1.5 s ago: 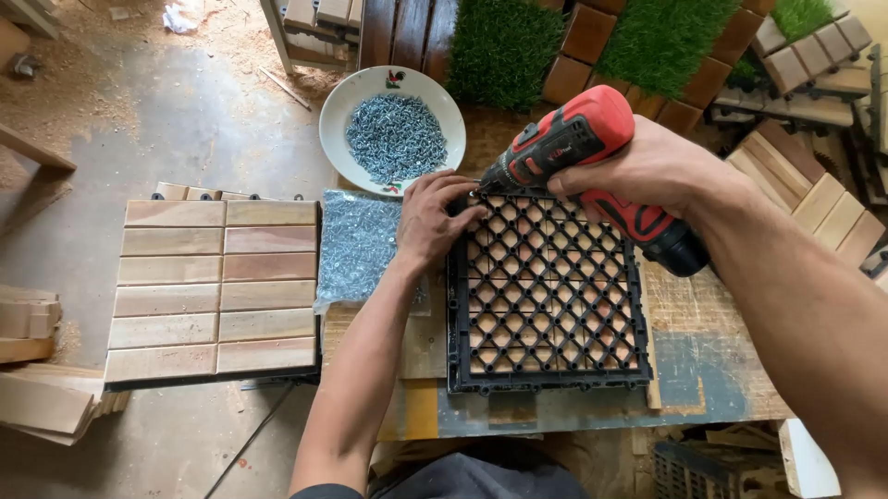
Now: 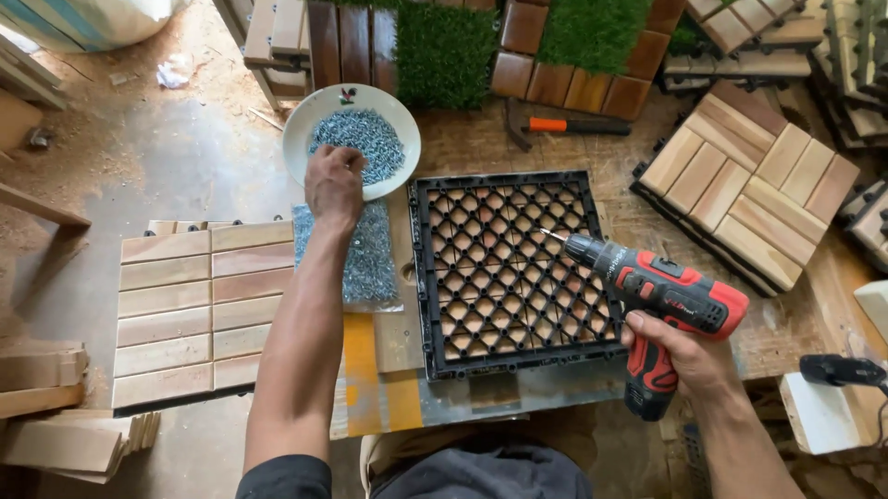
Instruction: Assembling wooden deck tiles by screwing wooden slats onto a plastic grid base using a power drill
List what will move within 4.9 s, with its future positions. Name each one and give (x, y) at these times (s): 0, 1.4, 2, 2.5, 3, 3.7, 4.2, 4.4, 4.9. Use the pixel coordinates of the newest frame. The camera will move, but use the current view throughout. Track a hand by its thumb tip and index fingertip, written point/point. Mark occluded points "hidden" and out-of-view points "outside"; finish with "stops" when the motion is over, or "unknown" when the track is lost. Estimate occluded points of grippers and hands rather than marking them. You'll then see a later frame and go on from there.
red and black cordless drill: (663, 302) (579, 311) (498, 260) (464, 251) (445, 255) (603, 282) (729, 343) (724, 349) (666, 325)
black plastic grid base on wooden slats: (513, 272) (513, 272) (503, 265) (507, 272) (502, 271) (512, 275) (514, 270) (511, 250) (507, 245)
small silver screw: hidden (438, 283) (410, 285) hidden hidden hidden hidden hidden hidden
left hand: (362, 157)/(358, 156) (422, 261)/(435, 260) (463, 327)/(429, 258) (461, 328)/(428, 260) (458, 327)/(424, 261) (489, 367)/(431, 307) (528, 363)/(524, 325) (522, 343)/(520, 302) (382, 193)/(372, 177)
right hand: (632, 315)/(632, 297) (561, 355)/(558, 270) (471, 285)/(475, 253) (419, 296)/(458, 273) (424, 304)/(438, 267) (564, 322)/(560, 237) (696, 366)/(708, 283) (700, 375)/(705, 292) (641, 347)/(648, 277)

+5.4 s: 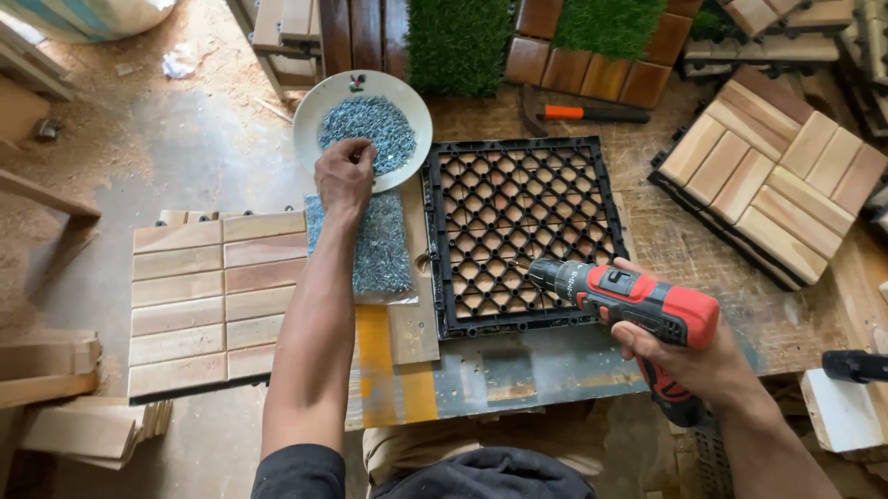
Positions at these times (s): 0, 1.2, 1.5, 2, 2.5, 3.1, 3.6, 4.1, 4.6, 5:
red and black cordless drill: (644, 309) (591, 286) (533, 258) (486, 225) (460, 252) (612, 350) (619, 355) (572, 293) (513, 270) (537, 273)
small silver screw: hidden (459, 274) (435, 275) hidden hidden hidden hidden hidden hidden hidden
small silver screw: hidden hidden hidden hidden hidden (459, 288) (474, 298) (454, 311) hidden hidden
left hand: (372, 147)/(370, 142) (403, 225)/(406, 248) (381, 169)/(365, 153) (377, 163)/(375, 156) (364, 153)/(368, 148) (442, 281)/(449, 286) (463, 286)/(472, 296) (490, 329)/(454, 256) (493, 327)/(453, 247) (488, 342)/(467, 261)
right hand: (620, 333)/(619, 259) (569, 320)/(562, 244) (498, 290)/(512, 271) (452, 270)/(489, 254) (450, 313)/(472, 271) (573, 365)/(573, 376) (592, 388)/(589, 334) (538, 330)/(528, 284) (482, 309)/(478, 278) (505, 313)/(495, 284)

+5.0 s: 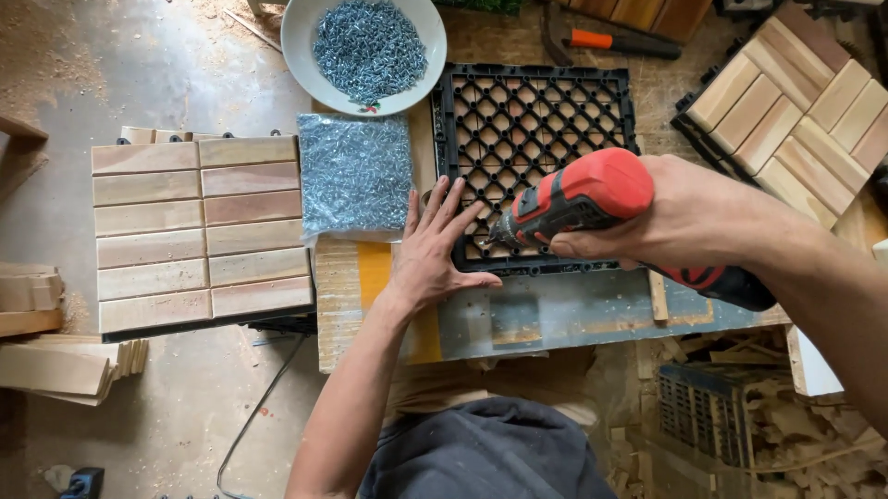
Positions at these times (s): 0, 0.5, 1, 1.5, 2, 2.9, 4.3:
red and black cordless drill: (588, 205) (570, 216) (569, 218) (565, 235) (550, 241) (588, 225) (692, 341)
left hand: (501, 285)/(484, 199) (502, 281)/(485, 202) (503, 273)/(486, 206) (506, 283)/(487, 206) (487, 281)/(485, 208) (448, 179)/(446, 155) (427, 101)/(439, 104)
right hand: (551, 248)/(533, 218) (539, 261)/(524, 228) (537, 257)/(527, 226) (544, 285)/(520, 217) (540, 287)/(511, 214) (574, 292)/(535, 234) (673, 344)/(660, 323)

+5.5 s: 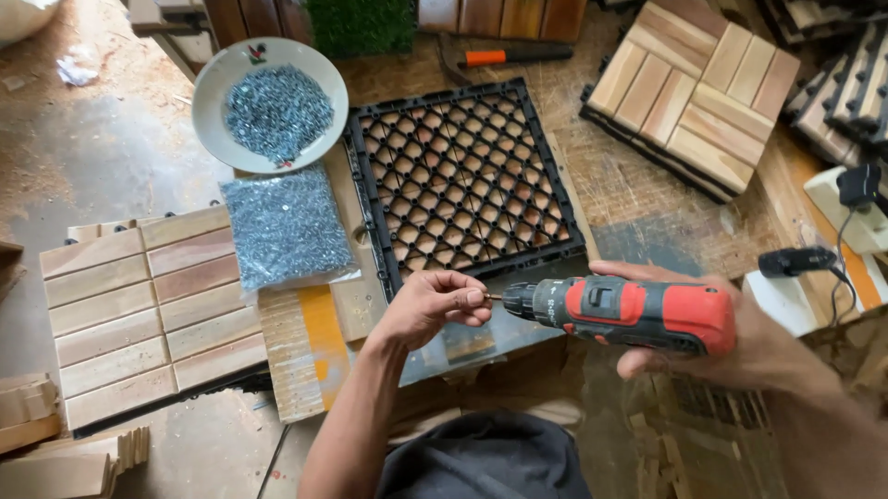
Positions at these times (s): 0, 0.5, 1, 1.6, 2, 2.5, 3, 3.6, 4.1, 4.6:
red and black cordless drill: (633, 313) (583, 215) (541, 213) (537, 207) (556, 213) (554, 215) (557, 217) (549, 222) (518, 214) (516, 236)
black plastic grid base on wooden slats: (463, 189) (457, 180) (452, 180) stops
small silver screw: (486, 297) (474, 253) (465, 255) (467, 251) (468, 249) hidden hidden hidden hidden hidden
left hand: (482, 296)/(487, 296) (458, 241)/(454, 240) (449, 241)/(449, 237) (491, 278)/(460, 238) (485, 269)/(466, 245) (480, 267)/(466, 245) (476, 263)/(470, 247) (477, 261)/(469, 246) (477, 290)/(458, 226) (480, 289)/(459, 226)
right hand: (625, 376)/(595, 297) (545, 262)/(531, 225) (509, 265)/(501, 234) (506, 253)/(503, 218) (532, 256)/(524, 216) (525, 260)/(524, 233) (526, 265)/(514, 229) (521, 270)/(513, 231) (491, 266)/(478, 232) (509, 289)/(483, 215)

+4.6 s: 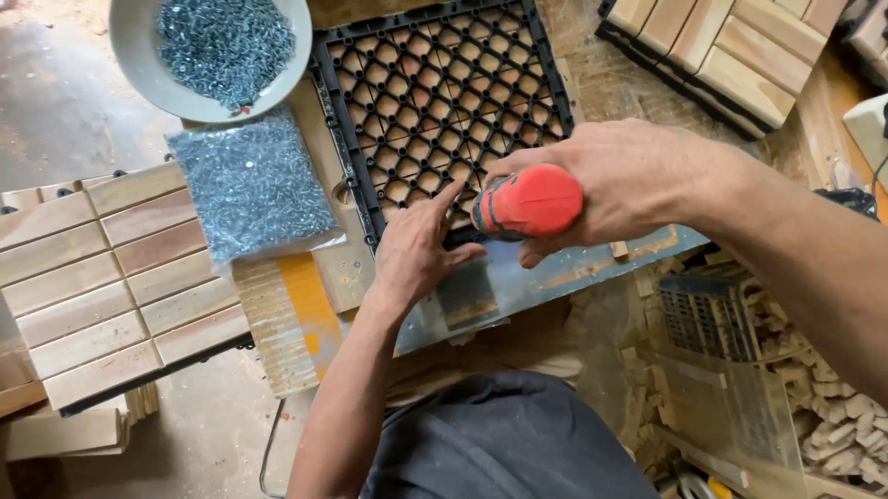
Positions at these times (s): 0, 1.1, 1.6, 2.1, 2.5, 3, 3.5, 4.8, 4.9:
red and black cordless drill: (530, 204) (637, 265) (624, 253) (608, 253) (602, 265) (639, 267) (681, 220) (604, 168) (603, 173)
black plastic grid base on wooden slats: (447, 125) (462, 134) (462, 134) (462, 134) (462, 134) (462, 134) (453, 133) (445, 133) (445, 133)
small silver screw: hidden hidden (456, 153) (474, 150) (461, 160) (486, 178) (518, 193) hidden hidden
left hand: (483, 253)/(458, 182) (430, 152)/(437, 148) (440, 151)/(433, 132) (448, 158)/(455, 144) (448, 151)/(458, 158) (471, 159)/(481, 168) (510, 225)/(461, 147) (507, 232)/(466, 160) (508, 236)/(467, 162)
right hand: (523, 269)/(489, 176) (593, 277)/(591, 272) (601, 259)/(576, 252) (638, 261)/(553, 257) (609, 287)/(579, 214) (609, 294)/(626, 204) (641, 241)/(633, 168) (562, 206)/(546, 182) (561, 214)/(543, 175)

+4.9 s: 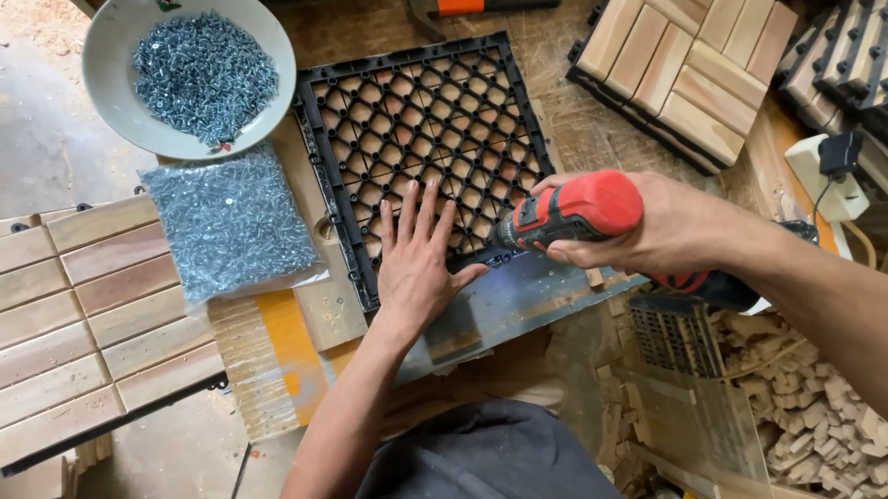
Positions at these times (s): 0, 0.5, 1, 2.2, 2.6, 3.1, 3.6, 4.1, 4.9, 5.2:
red and black cordless drill: (586, 216) (579, 232) (697, 266) (701, 312) (699, 258) (634, 212) (619, 210) (601, 211) (659, 262) (654, 280)
small silver screw: hidden hidden hidden (526, 222) (547, 236) hidden hidden hidden hidden hidden
left hand: (491, 269)/(451, 197) (216, 113)/(180, 90) (230, 71)/(229, 84) (516, 217)/(518, 216) (529, 227)/(495, 165) (524, 256)/(484, 177) (525, 258)/(483, 180) (496, 225)/(477, 182) (218, 92)/(205, 102) (219, 98)/(211, 97)
right hand: (548, 256)/(527, 215) (570, 291)/(523, 209) (655, 280)/(654, 216) (661, 338)/(682, 257) (653, 274)/(648, 265) (588, 229)/(584, 192) (579, 236)/(601, 226) (571, 256)/(581, 226) (646, 270)/(627, 253) (637, 279)/(618, 273)

